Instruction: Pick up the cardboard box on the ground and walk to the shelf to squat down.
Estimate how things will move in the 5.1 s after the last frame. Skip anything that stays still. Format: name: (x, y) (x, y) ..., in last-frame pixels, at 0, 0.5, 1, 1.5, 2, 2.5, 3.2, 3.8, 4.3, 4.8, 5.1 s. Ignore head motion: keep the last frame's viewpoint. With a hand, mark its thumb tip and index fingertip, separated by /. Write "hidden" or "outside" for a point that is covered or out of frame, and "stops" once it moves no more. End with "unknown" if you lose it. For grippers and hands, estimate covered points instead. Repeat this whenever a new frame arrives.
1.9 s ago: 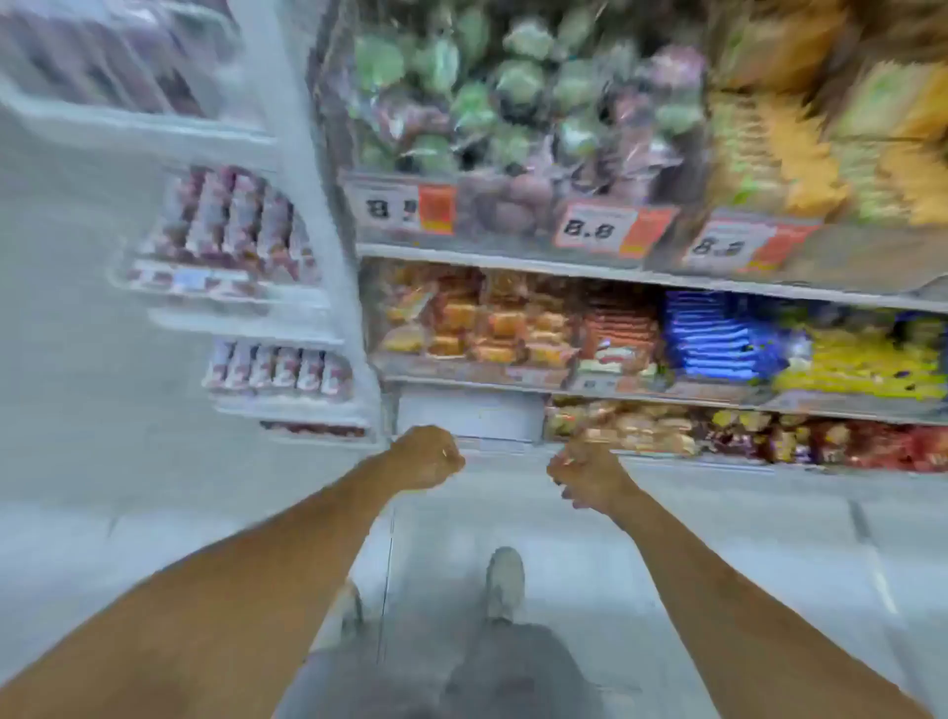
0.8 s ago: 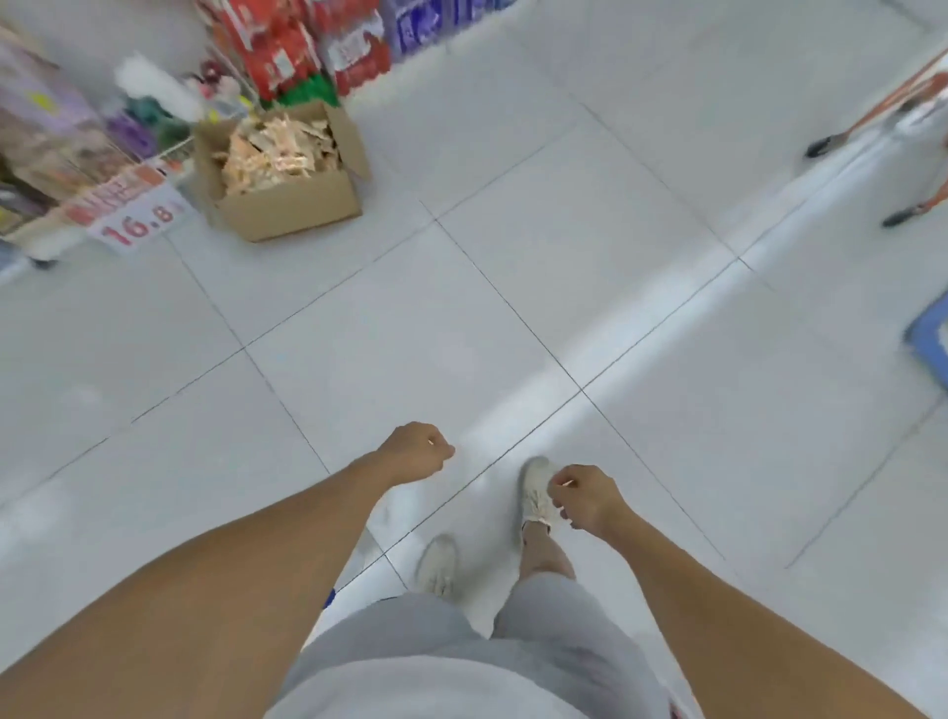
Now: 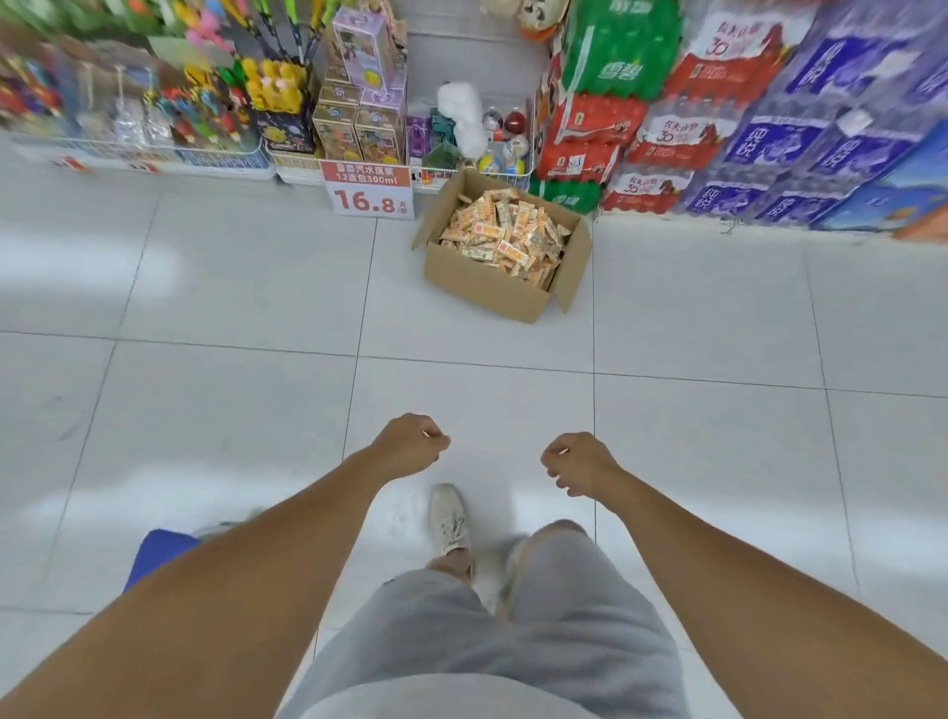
open cardboard box of snacks: (502, 245) (502, 245) (500, 251) (498, 257) (575, 248) (587, 394) outside outside outside outside outside
left hand: (445, 443)/(442, 448) (479, 254)/(476, 262) (448, 222)/(432, 214) (439, 226)/(435, 227) (522, 136)/(513, 133) (643, 239)/(639, 222) outside outside outside outside outside
right hand: (552, 467)/(547, 471) (585, 288)/(581, 291) (559, 248)/(573, 254) (566, 273)/(566, 271) (629, 282)/(624, 280) (502, 447)/(500, 447) outside outside outside outside outside

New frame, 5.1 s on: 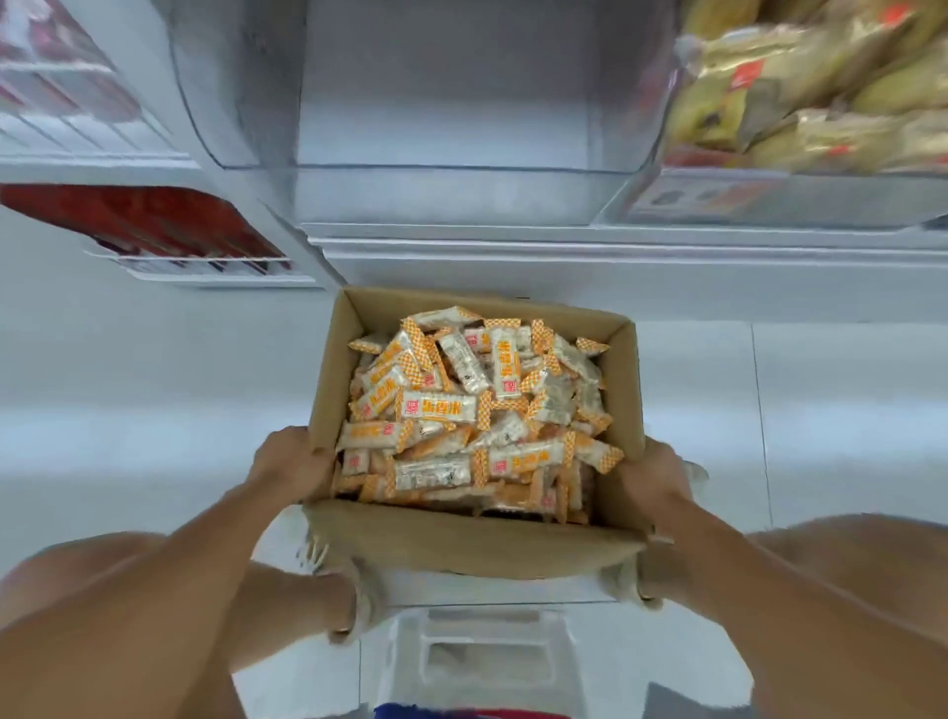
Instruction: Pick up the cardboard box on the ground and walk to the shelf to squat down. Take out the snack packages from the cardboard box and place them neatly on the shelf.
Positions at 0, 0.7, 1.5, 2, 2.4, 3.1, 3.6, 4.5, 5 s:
open cardboard box of snacks: (478, 430) (486, 395) stops
bunch of orange-and-white snack bars: hidden hidden (484, 355) (453, 262) (423, 124) outside outside outside outside
left hand: (321, 453)/(317, 464) (392, 408)/(374, 425) (500, 345)/(510, 359) (492, 332)/(499, 281) (480, 134)/(494, 119) (306, 63)/(316, 80) (311, 113)/(337, 124) (449, 257)/(418, 265) (455, 444)/(398, 372)
right hand: (617, 460)/(617, 464) (579, 380)/(597, 328) (491, 371)/(520, 352) (466, 248)/(459, 228) (411, 273)/(434, 87) (407, 20)/outside (356, 8)/outside (463, 201)/(501, 248) (512, 442)/(541, 360)

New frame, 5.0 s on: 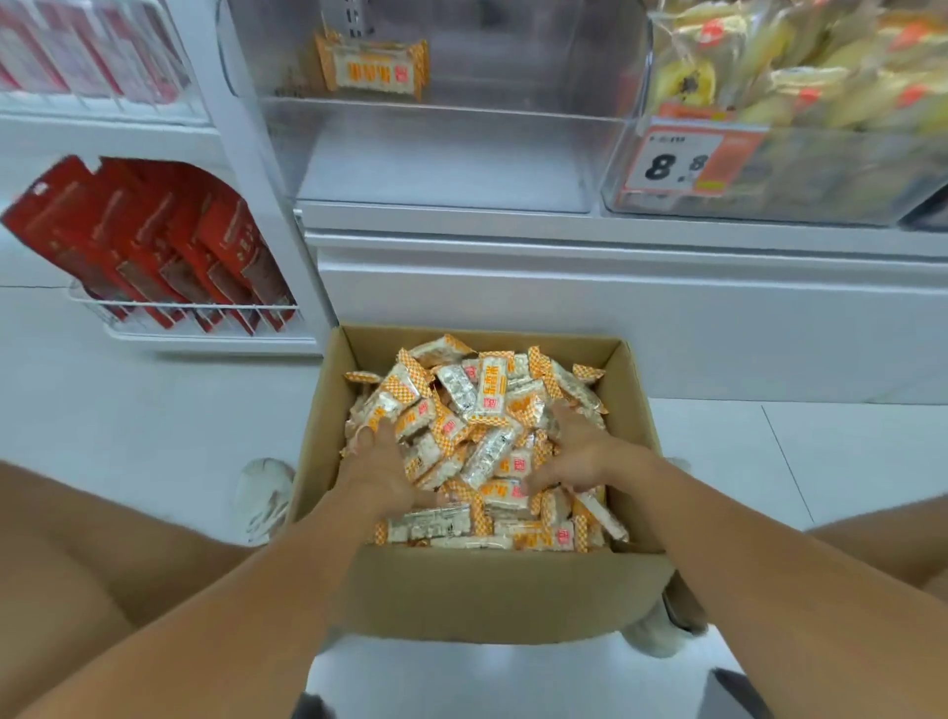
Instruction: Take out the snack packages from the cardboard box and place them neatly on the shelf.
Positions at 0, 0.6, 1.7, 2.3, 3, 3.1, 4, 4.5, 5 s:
bunch of orange-and-white snack bars: hidden hidden (494, 197) (482, 33) (429, 60) (413, 29) (359, 81) (360, 83) (368, 90)
left hand: (447, 500)/(383, 414) (429, 448)/(397, 446) (556, 193)/(558, 182) outside/(451, 1) outside outside (342, 67)/(342, 132) (340, 68)/(339, 137) (353, 43)/(348, 82)
right hand: (519, 490)/(547, 403) (508, 477)/(529, 447) (525, 136)/(504, 133) (502, 49)/(501, 16) (421, 61)/outside (402, 29)/outside (363, 85)/(353, 42) (354, 98)/(338, 39) (363, 23)/(363, 11)

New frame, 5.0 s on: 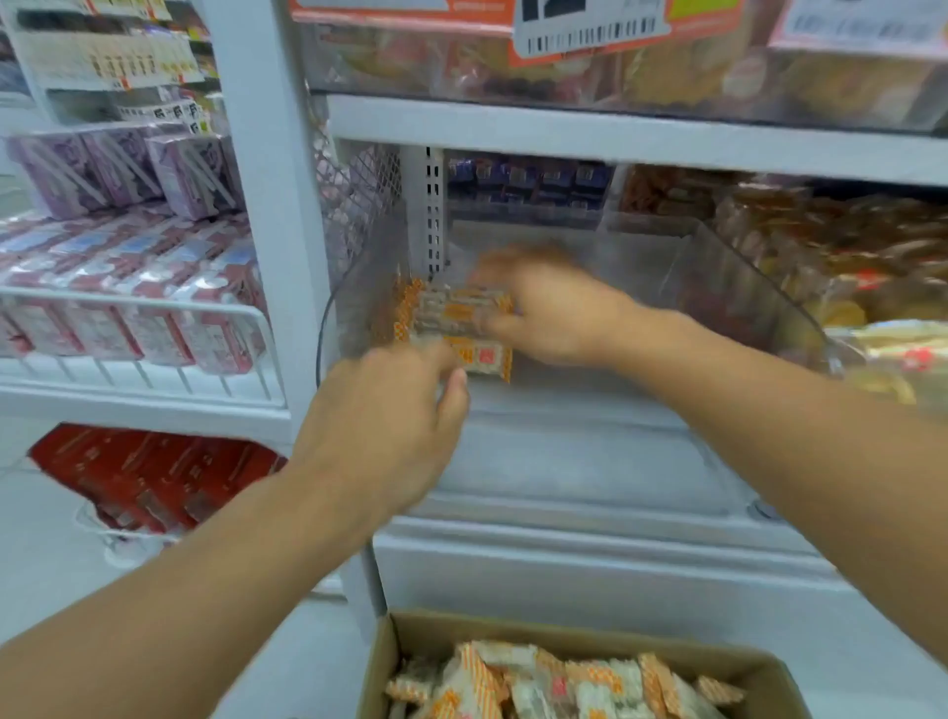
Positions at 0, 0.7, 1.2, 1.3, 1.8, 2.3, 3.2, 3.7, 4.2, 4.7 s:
thick bunch of orange-and-white snack bars: hidden hidden hidden outside outside outside outside outside outside (633, 660)
left hand: (471, 351)/(456, 384) outside outside outside outside outside (539, 697)/(572, 715) outside/(505, 684) (578, 706)/(508, 684) (606, 580)/(559, 518)
right hand: (469, 306)/(466, 288) outside outside outside outside outside outside outside outside/(598, 701) outside/(648, 578)

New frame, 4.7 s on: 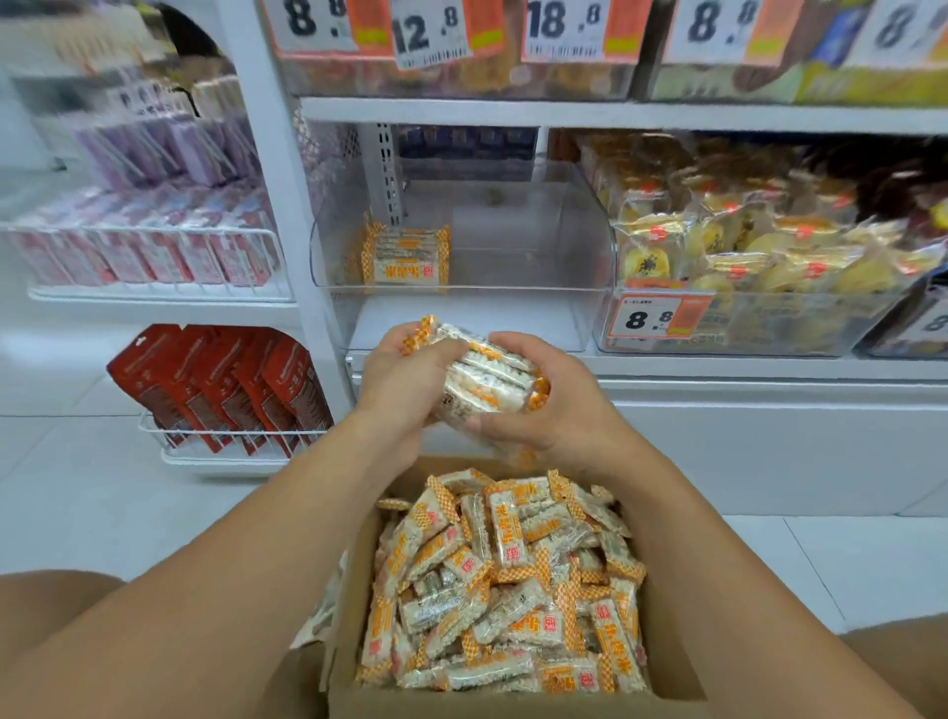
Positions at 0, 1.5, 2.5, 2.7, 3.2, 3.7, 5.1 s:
thick bunch of orange-and-white snack bars: (477, 378) (402, 284) (402, 285) (400, 288) (400, 293) (407, 279) (404, 287)
left hand: (467, 347)/(448, 328) (371, 270)/(376, 297) (373, 269)/(373, 299) (371, 269)/(374, 298) (373, 264)/(373, 297) (391, 279)/(386, 278) (369, 282)/(381, 275)
right hand: (465, 425)/(485, 342) (404, 305)/(395, 267) (390, 287)/(397, 261) (405, 293)/(410, 278) (412, 327)/(408, 287) (417, 296)/(427, 281) (436, 303)/(456, 271)

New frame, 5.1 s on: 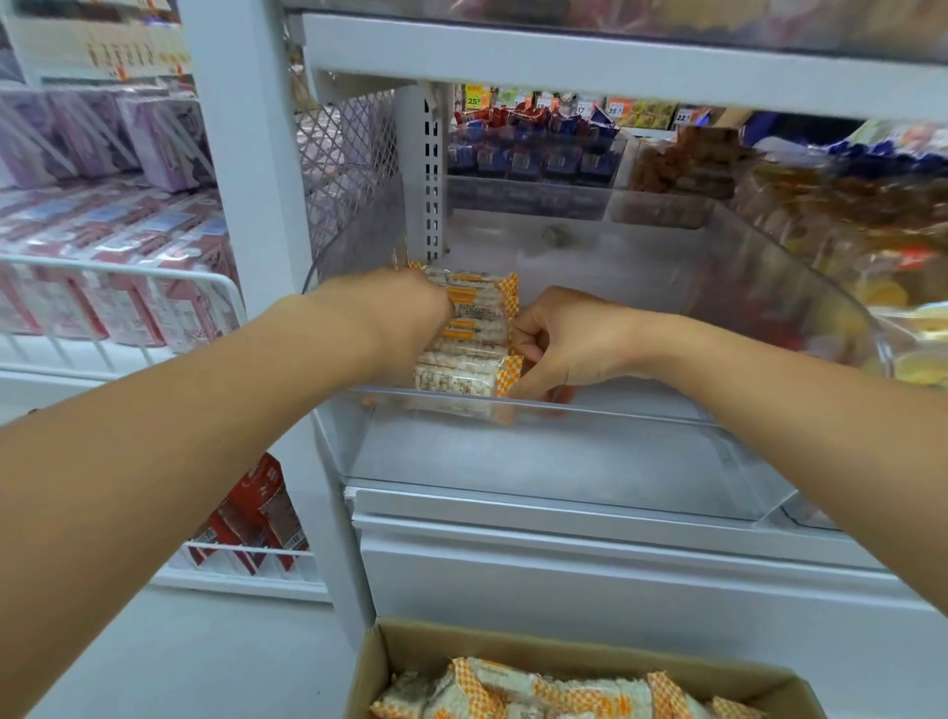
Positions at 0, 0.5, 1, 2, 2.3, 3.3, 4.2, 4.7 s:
bunch of orange-and-white snack bars: hidden hidden hidden outside outside outside (603, 495) (563, 303)
left hand: (396, 357)/(416, 345) (426, 393)/(437, 345) (550, 376)/(517, 362) outside outside outside (718, 622)/(687, 523) (457, 156)/(516, 267)
right hand: (500, 399)/(542, 353) (510, 390)/(541, 348) (620, 467)/(635, 477) outside outside outside (738, 606)/(679, 379) (614, 355)/(578, 274)

